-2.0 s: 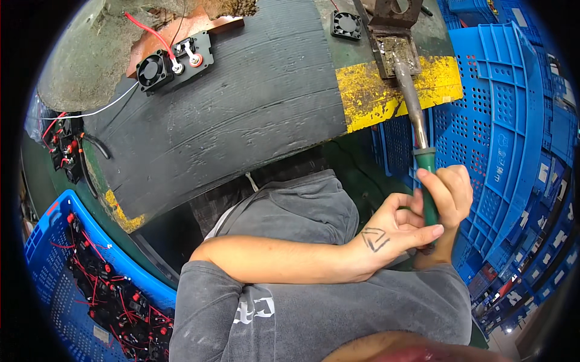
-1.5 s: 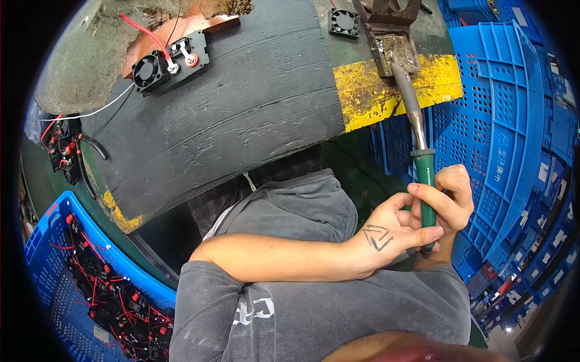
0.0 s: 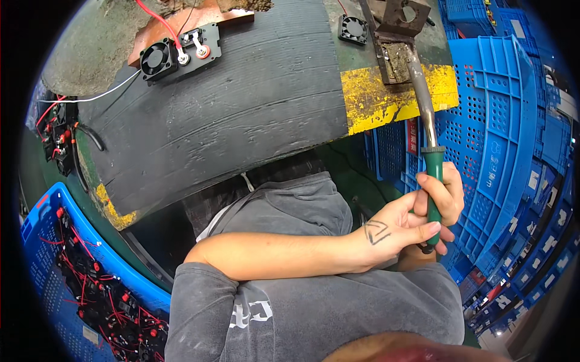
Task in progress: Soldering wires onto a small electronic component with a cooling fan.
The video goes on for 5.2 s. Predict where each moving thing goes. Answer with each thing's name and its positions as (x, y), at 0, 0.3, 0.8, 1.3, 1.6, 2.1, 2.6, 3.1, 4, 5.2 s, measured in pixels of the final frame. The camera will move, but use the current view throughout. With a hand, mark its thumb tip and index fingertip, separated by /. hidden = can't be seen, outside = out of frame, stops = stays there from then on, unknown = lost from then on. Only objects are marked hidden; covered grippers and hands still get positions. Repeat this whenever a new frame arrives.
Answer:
green-handled soldering iron: (431, 142) (429, 135) (427, 132) (431, 146) (437, 152) (450, 150) (426, 150) (415, 160) (439, 182) (432, 182)
dirty tip-cleaning sponge: (396, 62) (396, 62) (396, 62) (396, 62) (396, 62) (396, 62) (396, 62) (396, 62) (396, 62) (432, 58)
left hand: (442, 225)/(446, 207) (442, 221)/(449, 198) (443, 214)/(450, 196) (442, 228)/(449, 214) (434, 247)/(445, 220) (334, 181)/(335, 173) (239, 149)/(238, 142) (240, 144)/(243, 137) (355, 63)/(364, 53) (414, 56)/(418, 49)
right hand: (411, 196)/(423, 175) (409, 187)/(422, 167) (418, 173)/(423, 162) (415, 191)/(426, 176) (420, 195)/(430, 185) (461, 208)/(452, 179) (434, 201)/(429, 172) (406, 206)/(420, 176) (421, 221)/(431, 206) (418, 226)/(429, 206)

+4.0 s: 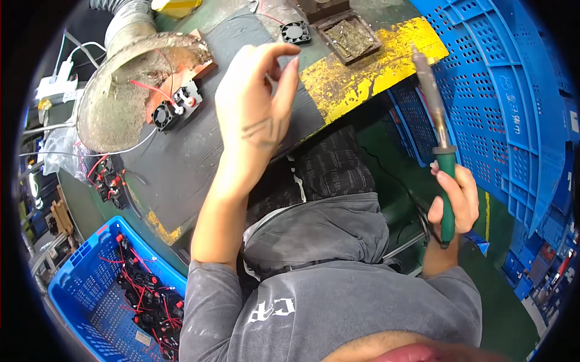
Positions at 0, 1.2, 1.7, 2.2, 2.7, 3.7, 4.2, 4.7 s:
green-handled soldering iron: (442, 141) (436, 144) (428, 136) (421, 122) (419, 125) (417, 123) (407, 112) (398, 112)
dirty tip-cleaning sponge: (350, 39) (359, 19) (345, 42) (345, 43) (343, 42) (334, 33) (331, 34) (322, 28)
left hand: (291, 63)/(294, 51) (341, 27)/(339, 20) (331, 65)/(333, 57) (329, 65)/(333, 57) (328, 58)/(334, 53) (319, 38)/(315, 39) (321, 43)/(317, 41) (321, 44)/(318, 42)
right hand: (435, 192)/(441, 172) (434, 198)/(440, 172) (442, 199)/(441, 161) (445, 181)/(434, 144) (442, 183)/(433, 148) (441, 191)/(433, 149) (437, 182)/(418, 137) (427, 177)/(412, 139)

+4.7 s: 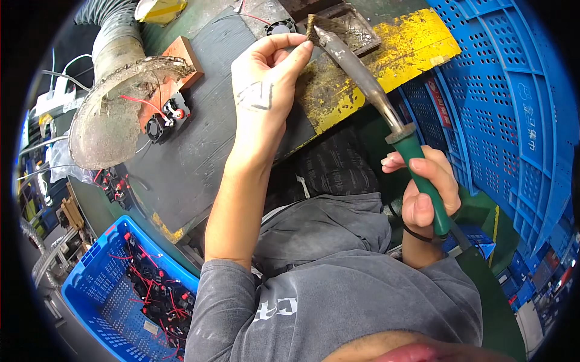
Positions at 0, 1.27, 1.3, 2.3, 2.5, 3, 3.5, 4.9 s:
green-handled soldering iron: (396, 127) (401, 137) (399, 136) (402, 132) (430, 129) (462, 126) (458, 122) (447, 118)
dirty tip-cleaning sponge: (312, 27) (324, 30) (324, 30) (323, 29) (333, 28) (348, 52) (336, 39) (325, 47)
left hand: (311, 45)/(309, 43) (308, 44)/(304, 40) (308, 44)/(304, 40) (311, 44)/(306, 40) (313, 50)/(308, 43) (334, 81)/(338, 72) (331, 43)/(329, 41) (335, 58)/(325, 59)
right hand: (422, 203)/(411, 157) (424, 206)/(417, 165) (421, 206)/(415, 165) (427, 204)/(419, 161) (451, 203)/(447, 155) (497, 175)/(482, 139) (497, 171)/(478, 132) (489, 159)/(474, 127)

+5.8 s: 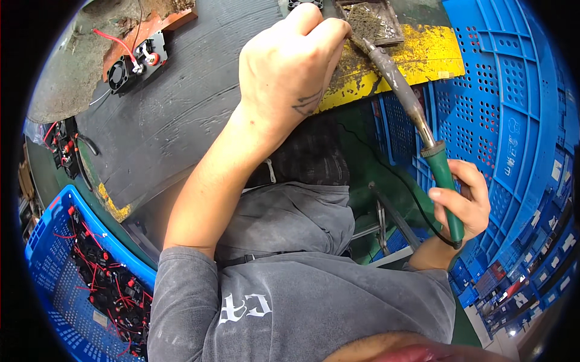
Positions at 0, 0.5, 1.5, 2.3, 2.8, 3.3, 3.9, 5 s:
green-handled soldering iron: (429, 142) (435, 136) (425, 144) (431, 139) (447, 127) (440, 126) stops
left hand: (366, 35)/(372, 32) (347, 37)/(353, 31) (346, 37)/(354, 29) (348, 42)/(352, 32) (340, 43)/(343, 34) (337, 46)/(342, 36) (341, 40)/(342, 39) (334, 43)/(332, 43)
right hand: (432, 192)/(438, 183) (463, 202)/(458, 159) (433, 196)/(450, 178) (430, 189)/(450, 174) (477, 174)/(470, 154) (472, 163)/(460, 150) (479, 160)/(466, 154) (467, 179)/(470, 158)

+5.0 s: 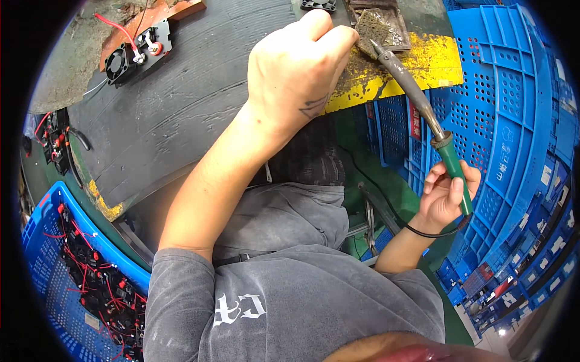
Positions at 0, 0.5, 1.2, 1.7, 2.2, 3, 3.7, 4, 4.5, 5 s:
green-handled soldering iron: (438, 133) (428, 144) (408, 154) (440, 180) (438, 149) (351, 90) (326, 58) (334, 47) (320, 40) (328, 50)
black fan assembly with red wire: (138, 53) (138, 53) (138, 53) (138, 53) (138, 53) (138, 53) (134, 56) (146, 63) (52, 228) (49, 113)
left hand: (342, 47)/(341, 47) (352, 41)/(354, 40) (352, 44)/(359, 39) (351, 45)/(349, 37) (237, 111)/(218, 122) (63, 147)/(55, 141) (126, 72)/(124, 78) (132, 70)/(144, 84) (44, 233)/(55, 235) (44, 128)/(57, 131)
right hand: (460, 182)/(463, 162) (427, 202)/(436, 197) (411, 210)/(408, 205) (408, 237)/(420, 230) (458, 224)/(451, 198) (418, 130)/(389, 105) (399, 99)/(366, 73) (402, 94)/(375, 69) (402, 80)/(368, 58) (400, 74)/(370, 60)

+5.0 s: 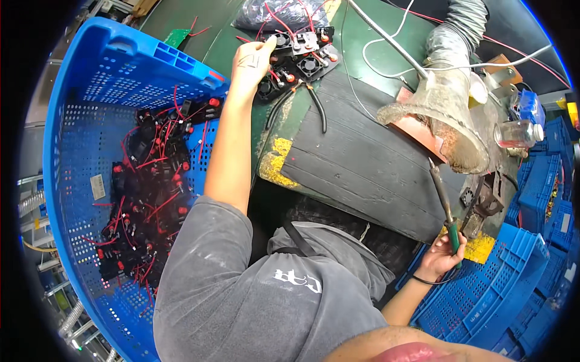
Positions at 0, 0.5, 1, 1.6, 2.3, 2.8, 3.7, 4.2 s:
black fan assembly with red wire: (295, 43) (282, 47) (282, 47) (282, 47) hidden hidden hidden hidden
black fan assembly with red wire: hidden hidden hidden (175, 191) (242, 143) (332, 150) (349, 179) (372, 162)
left hand: (275, 40)/(272, 58) (287, 80)/(280, 81) (185, 174)/(181, 160) (177, 188)/(165, 175) (215, 134)/(231, 133) (320, 148)/(319, 145) (344, 186)/(348, 171) (369, 165)/(372, 147)
right hand: (465, 245)/(460, 232) (469, 243)/(464, 231) (469, 234)/(461, 223) (471, 230)/(462, 219) (466, 232)/(459, 219) (466, 236)/(460, 222) (465, 243)/(461, 230) (459, 245)/(459, 232)

